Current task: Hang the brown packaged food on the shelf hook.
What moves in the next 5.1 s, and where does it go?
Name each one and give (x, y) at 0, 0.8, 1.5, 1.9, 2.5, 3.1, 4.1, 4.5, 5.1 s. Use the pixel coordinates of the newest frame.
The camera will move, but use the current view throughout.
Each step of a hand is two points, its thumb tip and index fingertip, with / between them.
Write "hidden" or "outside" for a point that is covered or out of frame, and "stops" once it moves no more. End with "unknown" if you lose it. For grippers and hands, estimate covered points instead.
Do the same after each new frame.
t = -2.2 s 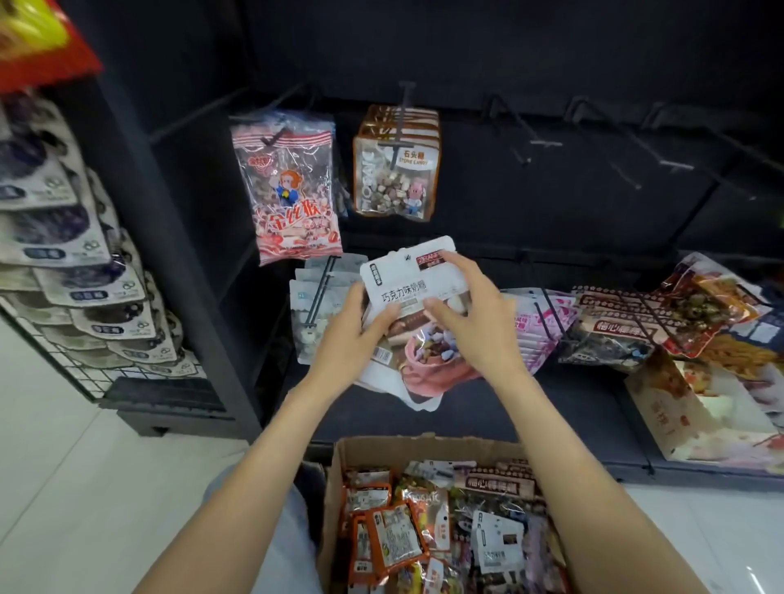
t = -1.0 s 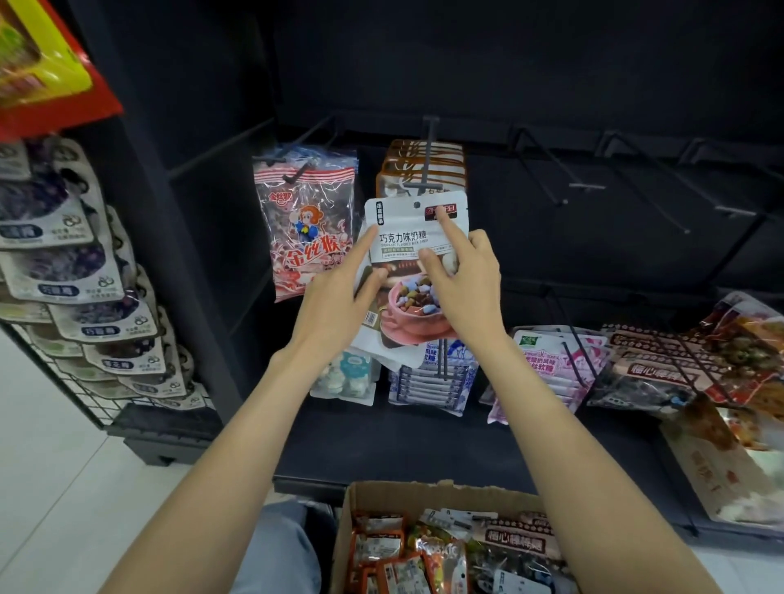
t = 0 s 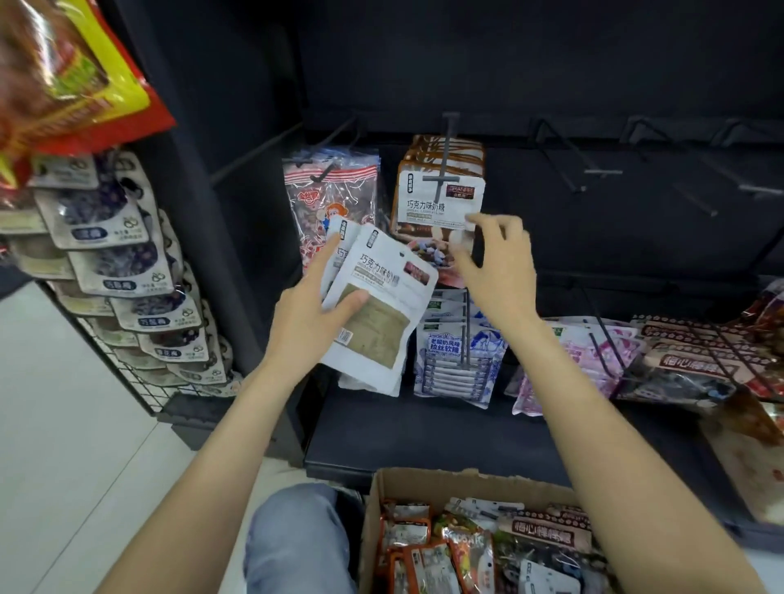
white and brown chocolate candy pouch: (437, 227) (441, 202) (441, 202) hidden hidden hidden hidden hidden hidden
white and brown chocolate candy pouch: (380, 306) (472, 309) (430, 263) (435, 238) (432, 224) (432, 224) hidden hidden hidden
white and brown chocolate candy pouch: (341, 251) (438, 308) (397, 322) (403, 307) (409, 282) (433, 266) (441, 219) stops
left hand: (366, 287)/(338, 229) (476, 356)/(425, 252) (400, 296)/(379, 258) (401, 284)/(381, 244) (399, 305)/(393, 279) (419, 276)/(400, 214) (425, 238)/(412, 184) (427, 309)/(426, 282) (384, 511)/(372, 469)
right hand: (459, 243)/(470, 214) (466, 303)/(459, 270) (451, 237)/(464, 197) (451, 213)/(461, 181) (391, 292)/(411, 256) (470, 240)/(487, 205) (444, 237)/(466, 188) (487, 325)/(483, 310) (469, 575)/(464, 543)

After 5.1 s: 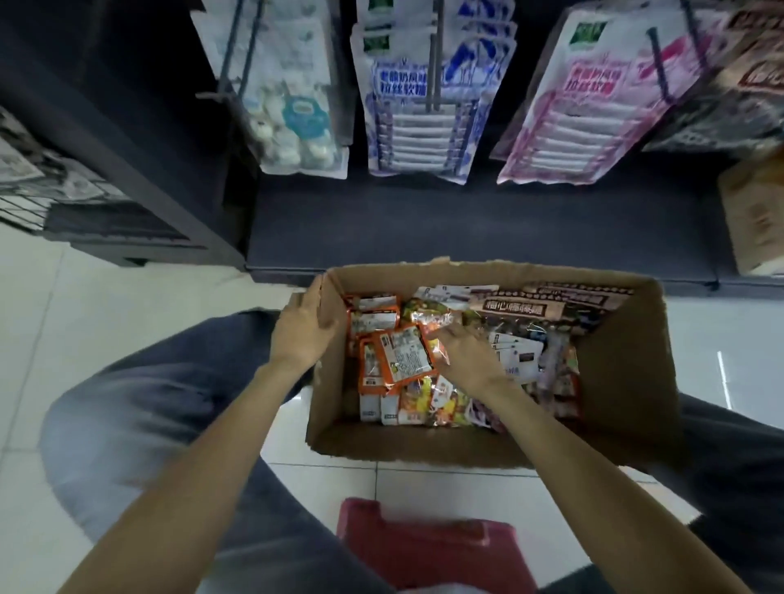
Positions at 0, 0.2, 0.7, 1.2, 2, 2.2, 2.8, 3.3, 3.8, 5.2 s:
white and brown chocolate candy pouch: hidden hidden hidden hidden (399, 286) (382, 230) outside outside outside hidden
white and brown chocolate candy pouch: hidden hidden hidden hidden (433, 269) (432, 208) outside outside outside outside
white and brown chocolate candy pouch: (514, 367) (514, 367) (505, 370) (531, 395) (586, 368) (552, 273) hidden outside outside outside
left hand: (337, 315)/(318, 272) (336, 321)/(319, 286) (326, 328)/(317, 290) (470, 383)/(461, 317) (453, 290)/(444, 284) (382, 204)/(408, 206) outside outside outside outside
right hand: (436, 359)/(432, 331) (437, 366)/(436, 338) (532, 378)/(516, 325) (512, 377)/(500, 363) (486, 299)/(538, 253) (483, 250)/(564, 197) outside outside outside outside

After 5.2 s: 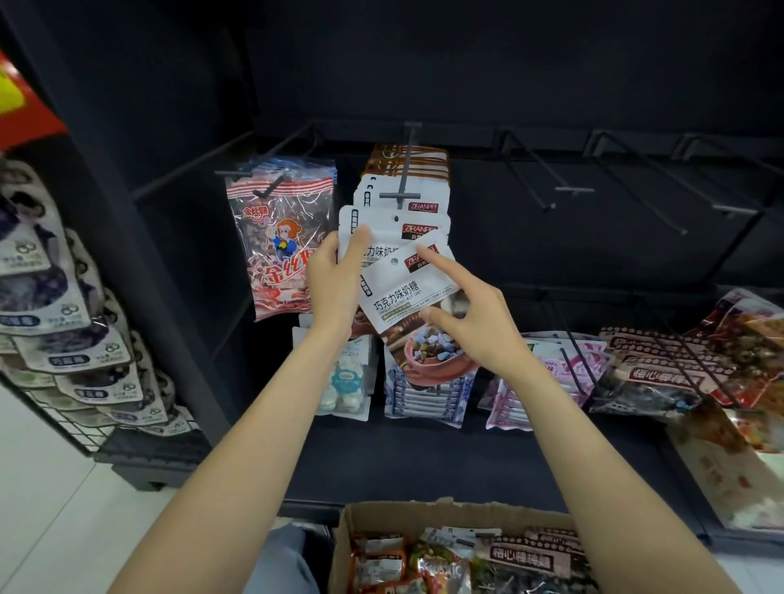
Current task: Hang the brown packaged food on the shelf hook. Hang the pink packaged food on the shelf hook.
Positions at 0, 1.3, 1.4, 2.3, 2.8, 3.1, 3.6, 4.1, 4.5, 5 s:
white and brown chocolate candy pouch: (386, 242) (399, 199) (399, 199) hidden hidden hidden hidden hidden hidden hidden
white and brown chocolate candy pouch: (420, 309) (405, 283) (403, 285) (403, 246) (390, 274) hidden hidden hidden hidden hidden
brown plum lollipop bag: (523, 570) (523, 570) (523, 570) (523, 570) (523, 570) (523, 570) (523, 570) (523, 570) (529, 586) (663, 487)
left hand: (364, 226)/(371, 236) (378, 271)/(348, 221) (375, 271)/(347, 219) (376, 243)/(359, 196) (422, 495)/(420, 481) (430, 532)/(429, 502) (443, 530)/(445, 490) (449, 537)/(449, 488) (488, 548)/(488, 498) (626, 459)/(617, 453)
right hand: (424, 312)/(419, 246) (408, 279)/(424, 221) (404, 278)/(424, 223) (416, 260)/(430, 211) (511, 591)/(498, 577) outside (542, 563)/(549, 556) (562, 571)/(573, 550) (553, 578)/(549, 572) (707, 459)/(705, 456)

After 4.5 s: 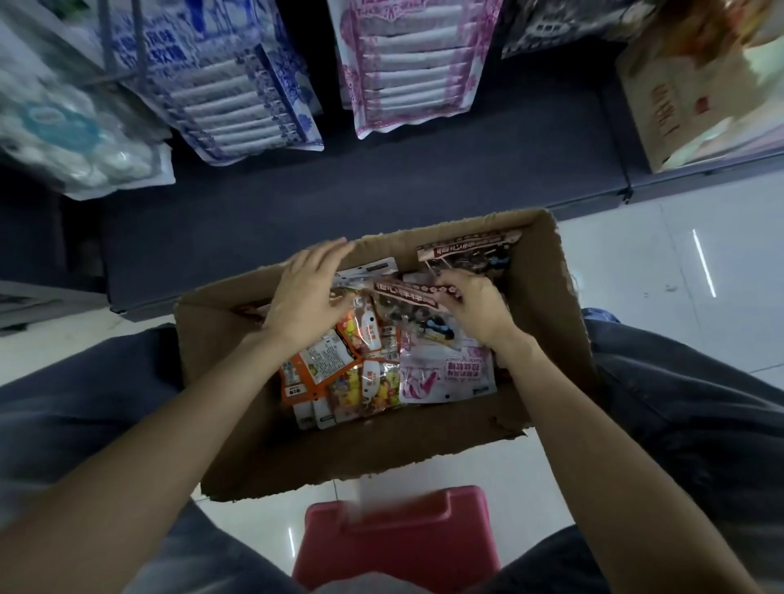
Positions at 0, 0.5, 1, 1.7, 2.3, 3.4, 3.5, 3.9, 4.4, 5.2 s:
brown plum lollipop bag: (414, 309) (565, 153) (645, 44) (643, 41) outside outside stops
brown plum lollipop bag: (472, 255) (472, 255) (472, 255) (472, 255) (472, 255) (447, 247) (449, 243) (456, 243) (611, 115) (617, 34)
left hand: (357, 292)/(351, 238) (517, 118)/(508, 113) outside outside outside (436, 241)/(429, 220) (432, 251)/(427, 219) (434, 212)/(437, 205) (626, 35)/(626, 35) outside
right hand: (442, 292)/(438, 287) (669, 65)/(664, 64) outside outside (662, 28)/outside (473, 234)/(462, 227) (480, 229)/(467, 224) (491, 221)/(507, 189) (721, 20)/(716, 28) outside

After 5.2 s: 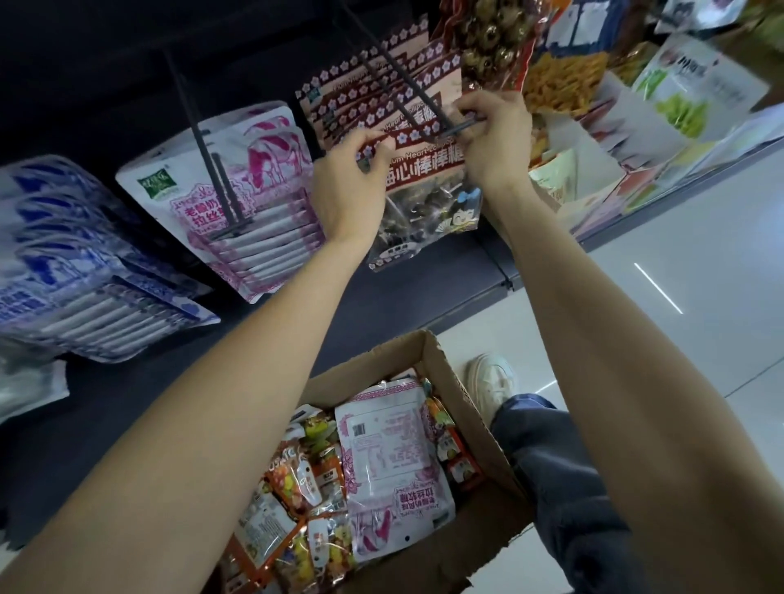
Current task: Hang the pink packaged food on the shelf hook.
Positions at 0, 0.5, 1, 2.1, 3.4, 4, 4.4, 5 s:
brown plum lollipop bag: (423, 190) (401, 155) (391, 152) stops
pink and white candy pouch: (392, 469) (392, 469) (388, 467) (346, 450) (296, 291) (293, 290) (243, 233) (245, 295)
left hand: (388, 132)/(384, 134) (360, 132)/(352, 101) (277, 411)/(272, 377) (303, 557)/(307, 494) (215, 251)/(218, 240) (193, 237)/(185, 221) (167, 198)/(151, 183) (137, 486)/(142, 468)
right hand: (453, 112)/(452, 106) (417, 188)/(412, 154) (378, 414)/(379, 387) (338, 448)/(336, 438) (310, 196)/(320, 196) (300, 195)/(305, 208) (285, 185)/(305, 179) (276, 505)/(293, 447)

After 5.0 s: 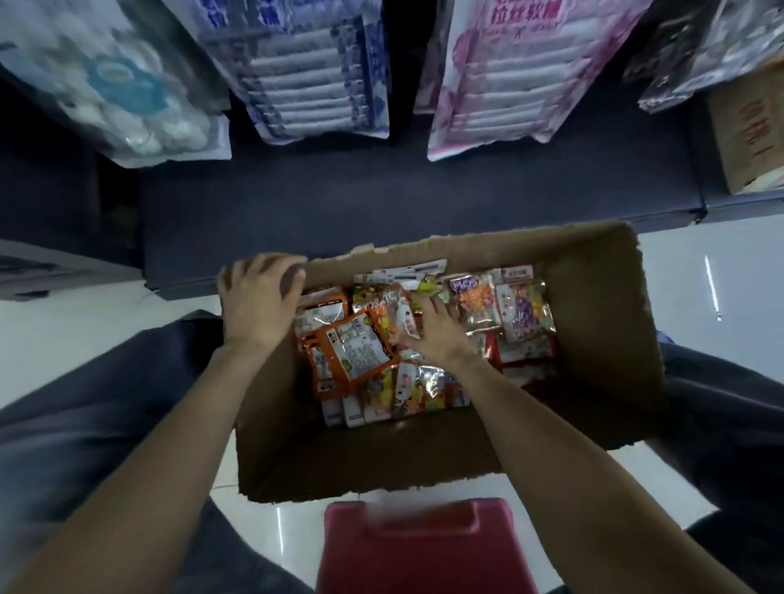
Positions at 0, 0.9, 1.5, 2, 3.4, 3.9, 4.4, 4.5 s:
orange-edged colorful candy packet: (394, 316) (394, 316) (375, 334) (368, 333) (485, 384) (632, 344) hidden hidden
bunch of orange-edged candy packets: (407, 389) (407, 389) (407, 389) (370, 382) (409, 397) (361, 327) hidden hidden
left hand: (299, 270)/(298, 255) (289, 270)/(300, 263) (289, 269)/(299, 261) (291, 266)/(301, 257) (384, 397)/(390, 348) (342, 335)/(307, 307) unknown
right hand: (394, 336)/(414, 293) (407, 403)/(383, 324) (384, 385)/(389, 337) (388, 364)/(378, 342) (506, 352)/(503, 317) (651, 336)/(710, 274) unknown

